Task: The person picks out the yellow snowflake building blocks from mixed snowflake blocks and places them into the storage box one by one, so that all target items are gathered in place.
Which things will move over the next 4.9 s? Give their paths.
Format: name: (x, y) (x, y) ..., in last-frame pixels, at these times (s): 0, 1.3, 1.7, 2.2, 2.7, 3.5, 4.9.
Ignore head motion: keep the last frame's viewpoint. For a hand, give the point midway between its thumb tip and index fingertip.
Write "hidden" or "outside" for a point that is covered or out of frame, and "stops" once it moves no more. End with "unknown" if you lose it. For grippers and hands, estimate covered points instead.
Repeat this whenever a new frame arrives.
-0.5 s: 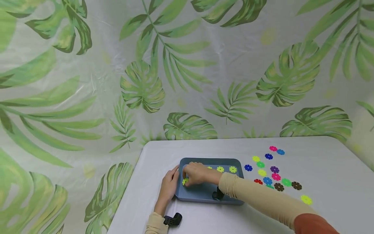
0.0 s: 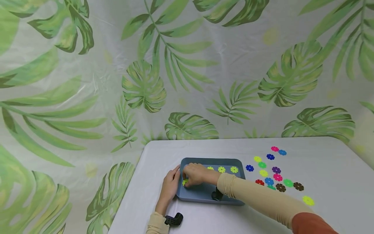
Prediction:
right hand: (187, 183) (192, 172) (205, 163) (219, 161) (233, 157) (252, 159) (259, 160)

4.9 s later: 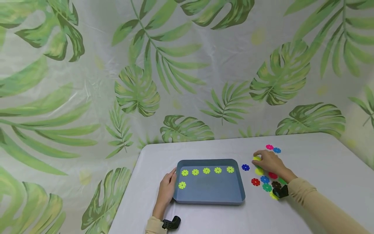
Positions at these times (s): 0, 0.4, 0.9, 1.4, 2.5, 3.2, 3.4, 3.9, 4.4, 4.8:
yellow snowflake block: (257, 159) (257, 158) (257, 159) (257, 158) (237, 155) (218, 162) (214, 164) (206, 171) (199, 178) (196, 181)
right hand: (255, 159) (256, 159) (257, 159) (256, 159) (236, 155) (218, 162) (214, 164) (205, 171) (199, 177) (197, 182)

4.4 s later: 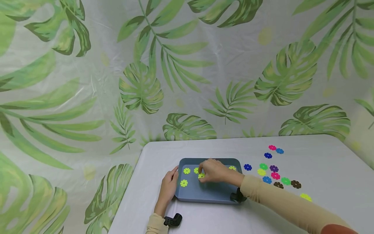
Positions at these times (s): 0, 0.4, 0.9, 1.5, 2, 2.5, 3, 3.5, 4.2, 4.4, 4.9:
yellow snowflake block: (202, 176) (199, 180) (196, 183) stops
right hand: (201, 176) (199, 180) (197, 184) (196, 184) (201, 173) (240, 163) (263, 167) (266, 172) (263, 172) stops

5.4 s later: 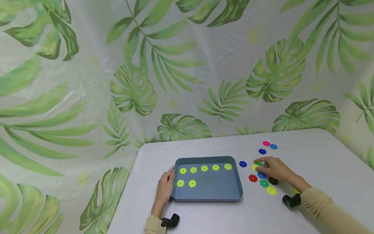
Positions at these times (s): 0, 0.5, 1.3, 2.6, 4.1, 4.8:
yellow snowflake block: (256, 167) (256, 167) (257, 165) (258, 166) (238, 158) (221, 165)
right hand: (256, 165) (255, 167) (256, 165) (258, 167) (240, 158) (222, 164)

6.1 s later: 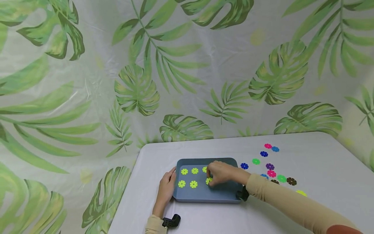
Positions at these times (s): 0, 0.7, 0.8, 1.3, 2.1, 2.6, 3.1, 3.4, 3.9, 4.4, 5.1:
right hand: (211, 181) (209, 183) (209, 183) (209, 180) (244, 163) (267, 167) (277, 172) (277, 179) (275, 190) (273, 192) (273, 194)

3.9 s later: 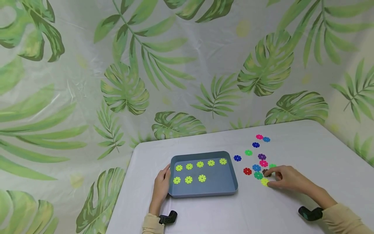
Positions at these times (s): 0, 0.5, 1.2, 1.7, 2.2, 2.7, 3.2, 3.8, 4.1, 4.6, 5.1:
yellow snowflake block: (265, 182) (265, 182) (265, 183) (265, 180) (261, 172) (257, 167) (249, 163) (230, 164) (219, 167) (212, 176) (212, 180)
right hand: (267, 180) (265, 182) (265, 184) (266, 181) (262, 173) (258, 168) (251, 165) (233, 165) (221, 168) (214, 176) (214, 179)

